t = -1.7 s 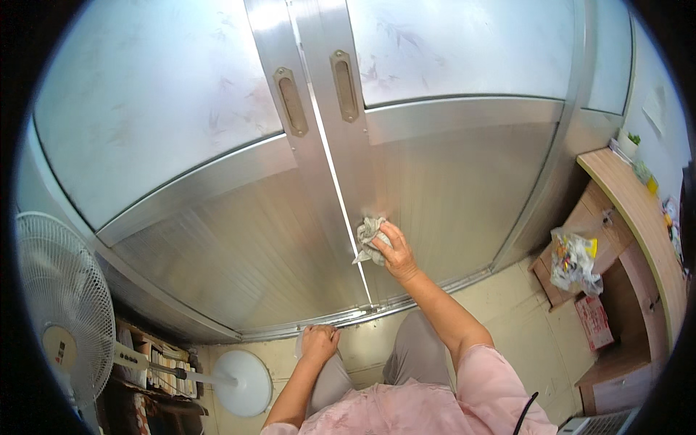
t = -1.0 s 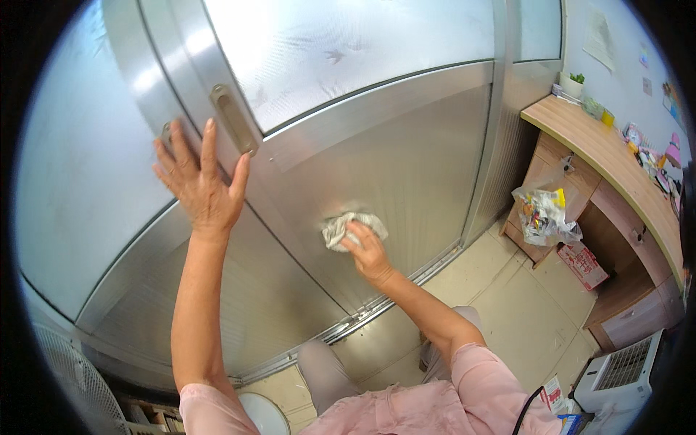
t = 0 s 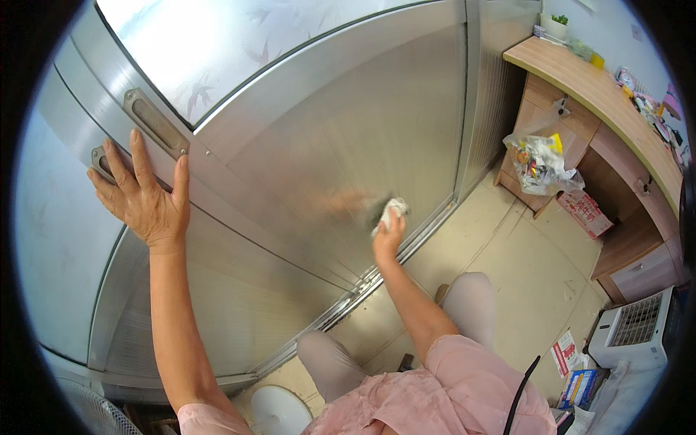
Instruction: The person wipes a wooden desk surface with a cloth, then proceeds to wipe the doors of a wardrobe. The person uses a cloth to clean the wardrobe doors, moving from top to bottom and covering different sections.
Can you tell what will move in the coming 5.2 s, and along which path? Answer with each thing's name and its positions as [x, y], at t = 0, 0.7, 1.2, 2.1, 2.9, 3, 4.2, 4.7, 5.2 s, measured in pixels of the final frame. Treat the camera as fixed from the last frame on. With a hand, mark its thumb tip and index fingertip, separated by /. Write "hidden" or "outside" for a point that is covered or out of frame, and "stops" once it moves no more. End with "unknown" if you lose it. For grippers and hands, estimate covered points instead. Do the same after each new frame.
off-white cleaning cloth: [393, 213] [350, 145] [408, 102] [429, 93] [389, 116] [387, 103] [402, 247] [363, 175] [395, 254]
left hand: [184, 157]/[140, 128] [178, 165]/[135, 140] [174, 169]/[135, 143] [166, 172]/[125, 148] stops
right hand: [372, 220]/[381, 204] [334, 161]/[346, 137] [390, 112]/[405, 100] [412, 90]/[424, 77] [370, 150]/[377, 129] [369, 140]/[377, 116] [417, 226]/[411, 230] [343, 199]/[350, 178] [406, 237]/[403, 234]

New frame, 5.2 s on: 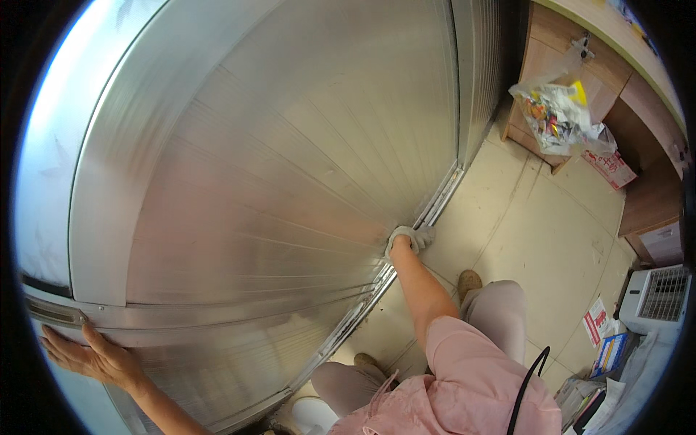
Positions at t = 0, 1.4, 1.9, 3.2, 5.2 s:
off-white cleaning cloth: [407, 239] [308, 218] [273, 218] [359, 260] [321, 280]
right hand: [417, 218]/[413, 214] [283, 241]/[281, 203] [252, 243]/[243, 202] [342, 256]/[341, 240] [295, 289]/[307, 271]

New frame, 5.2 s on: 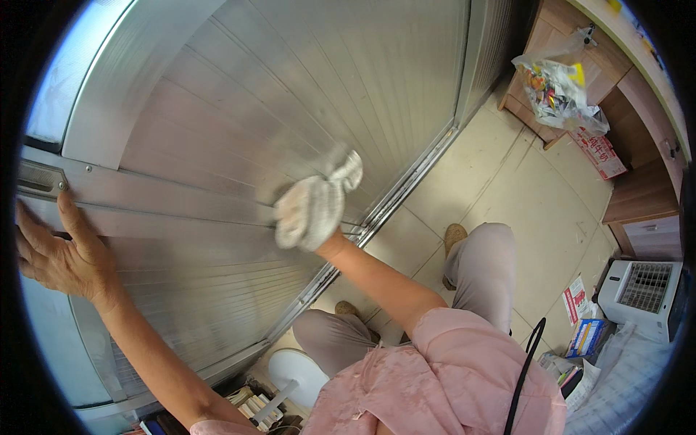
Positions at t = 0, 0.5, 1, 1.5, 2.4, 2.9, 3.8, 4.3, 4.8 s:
off-white cleaning cloth: [315, 204] [321, 228] [375, 203] [302, 67] [237, 172] [387, 133] [415, 65] [417, 115] outside
right hand: [288, 215]/[303, 193] [312, 229]/[312, 216] [382, 194]/[377, 191] [267, 133]/[277, 112] [236, 174]/[218, 155] [361, 132]/[362, 130] [400, 53]/[405, 48] [426, 103]/[421, 102] outside

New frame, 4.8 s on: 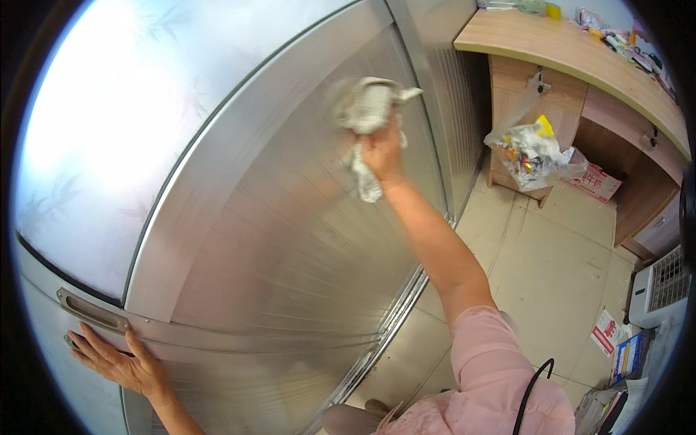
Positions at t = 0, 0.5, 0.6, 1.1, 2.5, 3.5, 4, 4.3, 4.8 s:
off-white cleaning cloth: [372, 120] [404, 196] [386, 178] [400, 204] [362, 179] [348, 187] [378, 265] [370, 285] [338, 301]
right hand: [360, 132]/[368, 108] [402, 179]/[402, 178] [378, 171]/[380, 166] [387, 199]/[389, 193] [337, 173]/[346, 166] [345, 191]/[342, 181] [370, 260]/[375, 252] [378, 268]/[381, 263] [325, 296]/[330, 278]

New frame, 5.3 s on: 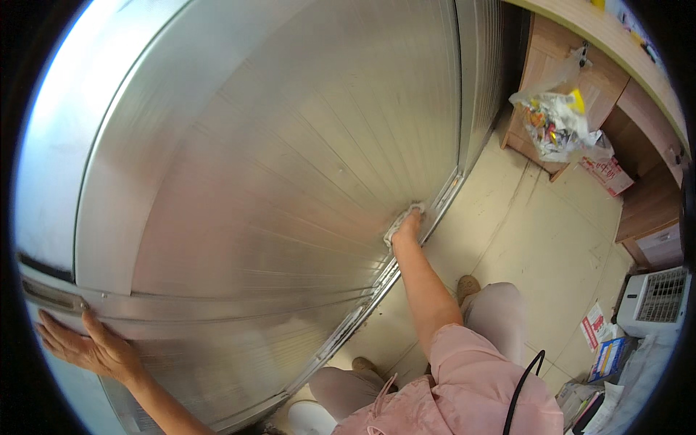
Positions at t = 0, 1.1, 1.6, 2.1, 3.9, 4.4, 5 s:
off-white cleaning cloth: [405, 222] [90, 277] hidden outside hidden hidden hidden
right hand: [416, 209]/[409, 206] [106, 299]/[70, 312] unknown

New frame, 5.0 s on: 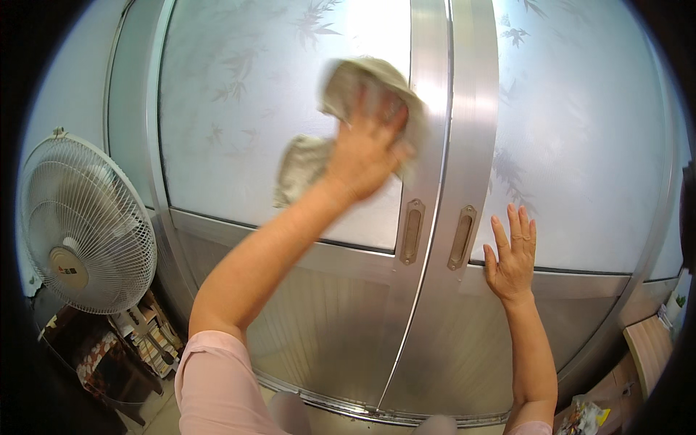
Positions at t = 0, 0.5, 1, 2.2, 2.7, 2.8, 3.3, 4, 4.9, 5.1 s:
off-white cleaning cloth: [350, 125] [261, 122] [246, 123] [326, 205] [201, 194] [168, 207] [277, 226] [231, 238] [228, 291] [260, 249]
left hand: [405, 146]/[395, 109] [279, 96]/[264, 78] [258, 95]/[236, 85] [342, 218]/[344, 185] [205, 183]/[201, 183] [181, 188]/[176, 186] [317, 240]/[305, 208] [204, 213]/[219, 195] [262, 297]/[254, 276] [296, 272]/[287, 248]

